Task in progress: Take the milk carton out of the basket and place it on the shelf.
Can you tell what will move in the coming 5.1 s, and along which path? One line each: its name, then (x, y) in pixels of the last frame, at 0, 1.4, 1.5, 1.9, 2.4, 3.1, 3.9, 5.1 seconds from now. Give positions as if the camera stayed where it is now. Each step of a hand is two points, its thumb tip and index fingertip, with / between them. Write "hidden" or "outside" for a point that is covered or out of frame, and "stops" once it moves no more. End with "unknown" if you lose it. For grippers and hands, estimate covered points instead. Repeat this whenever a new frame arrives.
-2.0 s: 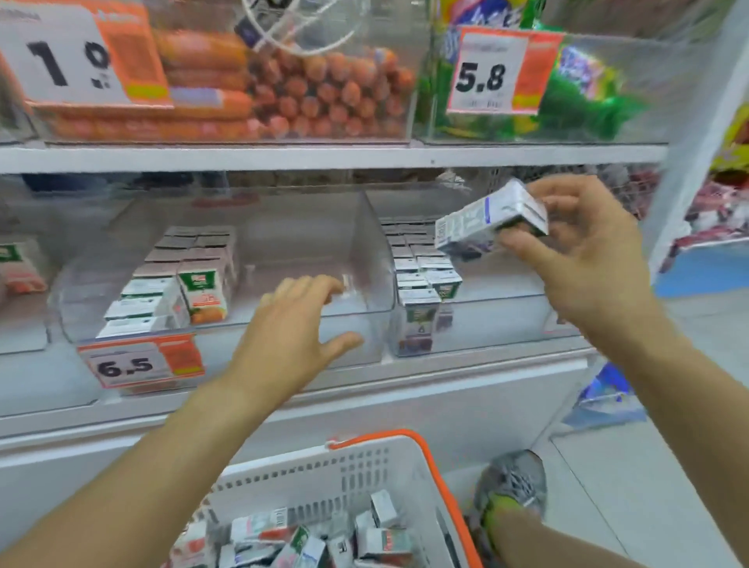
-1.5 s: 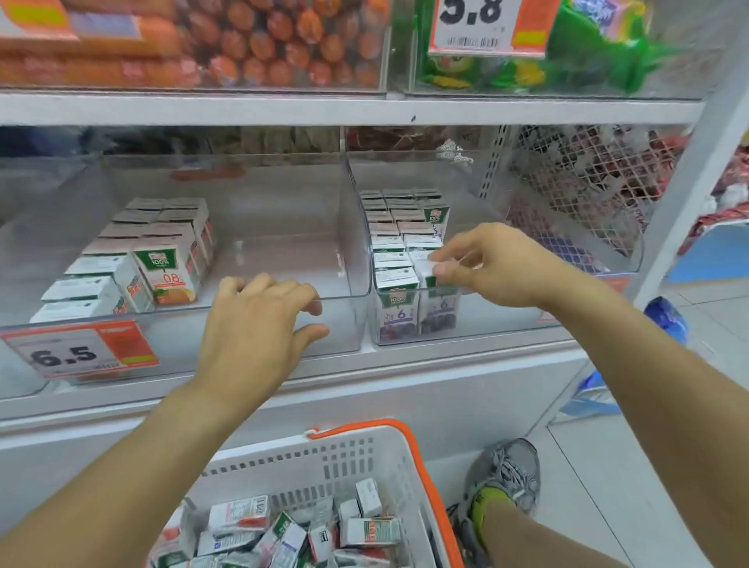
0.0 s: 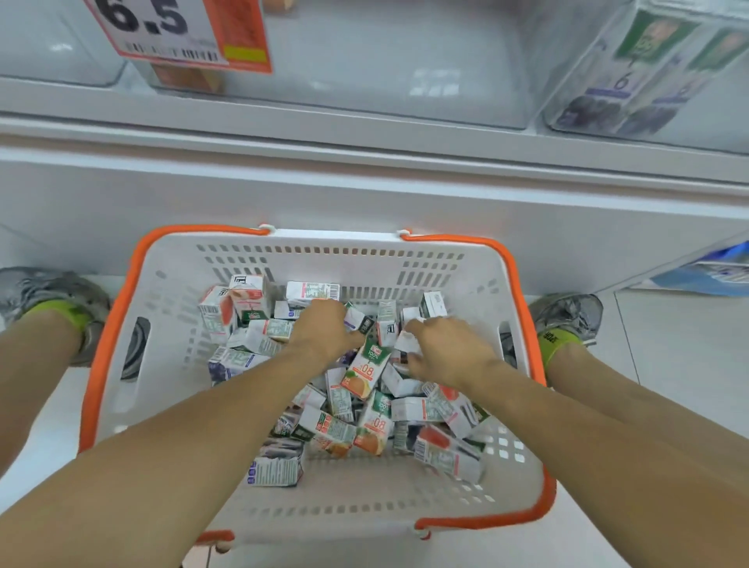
purple grape drink carton: hidden outside outside outside outside (507, 43) outside hidden
pink peach drink carton: (410, 342) outside outside outside outside outside stops
left hand: (355, 335)/(342, 336) outside outside outside outside outside (524, 32)/(534, 1) (299, 346)/(308, 309)
right hand: (410, 348)/(412, 327) outside unknown

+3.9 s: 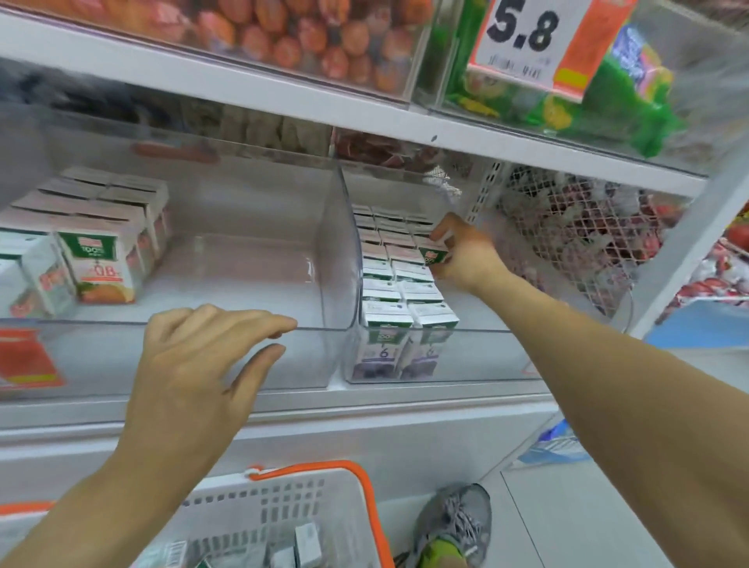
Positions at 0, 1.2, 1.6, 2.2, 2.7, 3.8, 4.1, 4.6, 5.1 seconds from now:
orange drink carton: hidden outside outside outside (37, 256) hidden hidden (71, 260) (71, 260)
left hand: (282, 346)/(289, 324) outside outside outside outside outside outside outside outside
right hand: (427, 272)/(436, 242) outside outside outside (40, 279)/(28, 227) outside outside outside outside

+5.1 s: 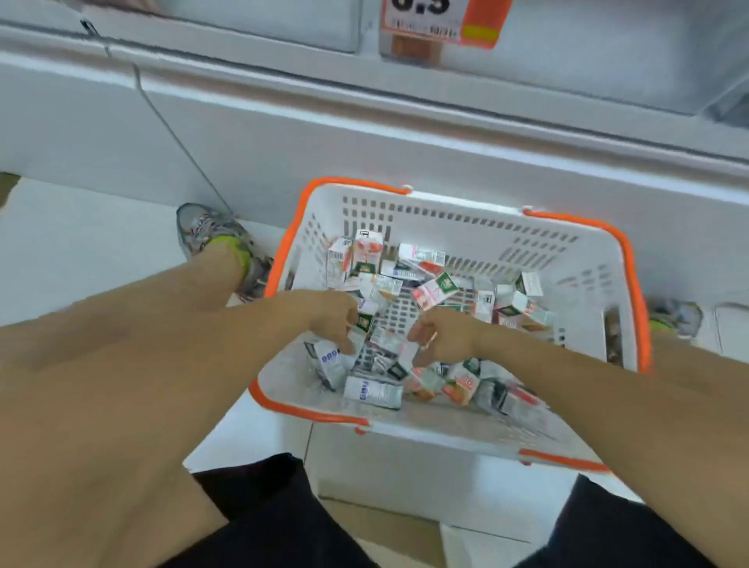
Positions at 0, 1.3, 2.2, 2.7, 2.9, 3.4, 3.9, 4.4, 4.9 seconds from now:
purple grape drink carton: (355, 340) (349, 33) (375, 17) (394, 44) (409, 45) (562, 61) outside outside outside
orange drink carton: (408, 355) (490, 54) outside outside outside outside stops
left hand: (356, 352)/(350, 328) (354, 66)/(391, 86) outside (409, 15)/(411, 25) (432, 23)/(422, 27) (569, 87)/outside outside (705, 20)/outside outside
right hand: (418, 363)/(414, 343) (527, 9)/(458, 35) outside outside outside (612, 94)/outside outside outside outside

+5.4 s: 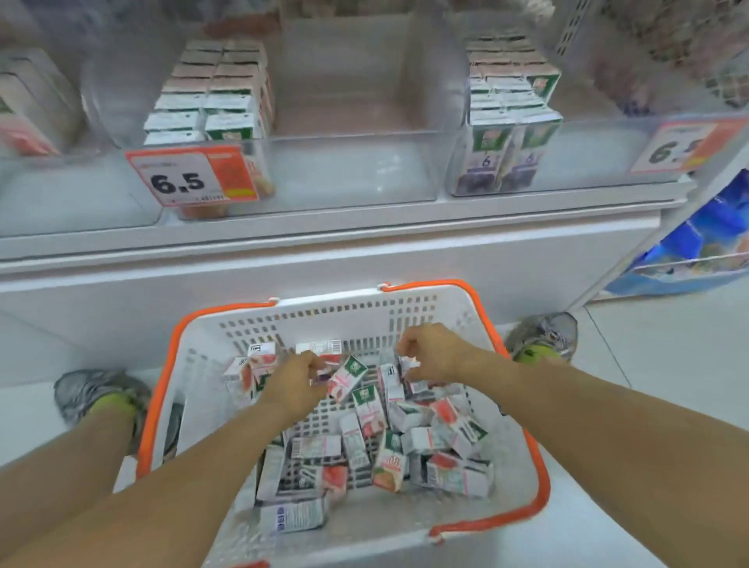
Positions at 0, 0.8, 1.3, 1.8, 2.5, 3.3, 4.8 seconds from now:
pink peach drink carton: (345, 377) (350, 380) (350, 386) (329, 356) (43, 130) (101, 140) (78, 158)
orange drink carton: (412, 372) (410, 362) (413, 361) (398, 340) (204, 40) (202, 75) (203, 130)
left hand: (326, 381)/(322, 368) (359, 388)/(335, 386) (361, 393)/(346, 402) (335, 368)/(316, 361) (2, 142)/(68, 125) (91, 155)/(107, 134) (102, 190)/(84, 149)
right hand: (410, 373)/(402, 357) (412, 368)/(419, 347) (415, 365)/(425, 342) (399, 350)/(405, 316) (235, 63)/outside (227, 90)/(221, 32) (127, 28)/(127, 31)

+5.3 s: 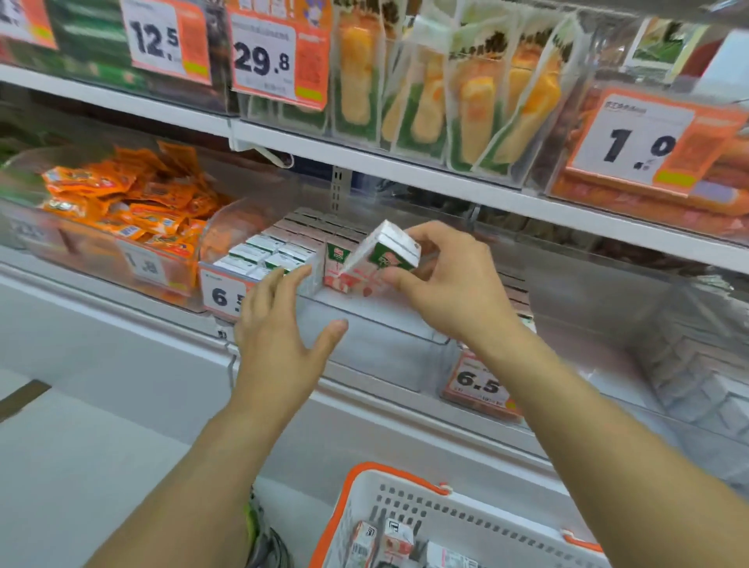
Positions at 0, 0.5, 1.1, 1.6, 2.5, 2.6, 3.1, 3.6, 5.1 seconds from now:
pink peach drink carton: (378, 258) (335, 274) stops
purple grape drink carton: outside outside outside outside outside (419, 552) (459, 491) (496, 411) (604, 442)
orange drink carton: hidden hidden hidden outside outside outside (567, 508) (589, 424) (526, 303)
left hand: (344, 322)/(309, 270) (329, 320)/(307, 297) (445, 454)/(440, 453) outside outside outside (576, 556)/(525, 505) (582, 428)/(543, 407) (672, 444)/(616, 410)
right hand: (385, 273)/(392, 246) (339, 272)/(361, 244) (483, 456)/(484, 452) outside outside outside (597, 465)/(583, 501) (636, 455)/(628, 412) (655, 428)/(618, 400)

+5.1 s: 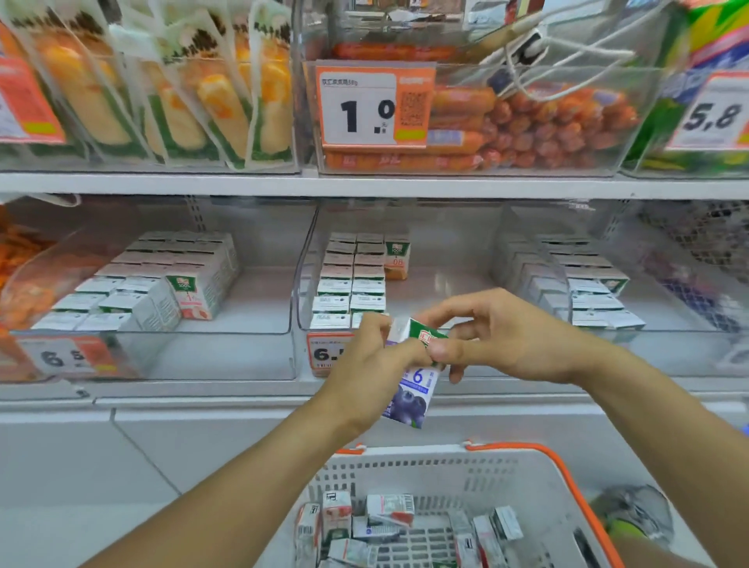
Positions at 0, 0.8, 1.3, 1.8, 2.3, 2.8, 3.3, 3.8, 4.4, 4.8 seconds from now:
purple grape drink carton: (412, 372) (716, 258) (620, 289) (624, 293) stops
pink peach drink carton: outside outside outside outside outside outside outside (529, 539) (430, 391) (398, 456)
orange drink carton: outside outside outside outside outside outside outside outside (392, 442) (353, 481)
left hand: (432, 361)/(415, 343) (493, 342)/(478, 321) (492, 341)/(466, 345) (489, 342)/(468, 343) (476, 552)/(471, 541) outside outside outside (412, 374)/(429, 385) (396, 422)/(391, 424)
right hand: (430, 350)/(413, 334) (712, 280)/(739, 238) (622, 304)/(619, 274) (633, 291)/(646, 280) outside outside outside/(548, 561) (533, 533)/(523, 526) (433, 457)/(449, 382) (411, 458)/(393, 415)

